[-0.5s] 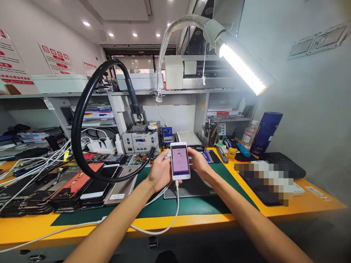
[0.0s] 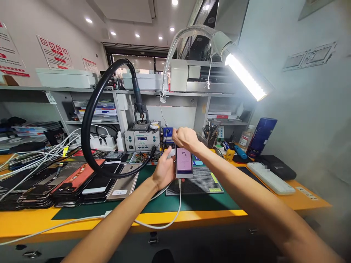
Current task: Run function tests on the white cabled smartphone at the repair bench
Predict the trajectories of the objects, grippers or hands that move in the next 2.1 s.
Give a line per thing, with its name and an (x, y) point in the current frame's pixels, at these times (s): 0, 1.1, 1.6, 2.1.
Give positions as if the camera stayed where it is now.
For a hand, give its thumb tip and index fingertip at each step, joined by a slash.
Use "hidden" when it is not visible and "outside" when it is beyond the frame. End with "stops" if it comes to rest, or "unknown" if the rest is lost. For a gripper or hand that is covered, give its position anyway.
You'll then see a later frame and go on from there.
right hand: (175, 131)/(178, 136) (172, 132)/(174, 136) (170, 129)/(174, 136) (167, 128)/(171, 137)

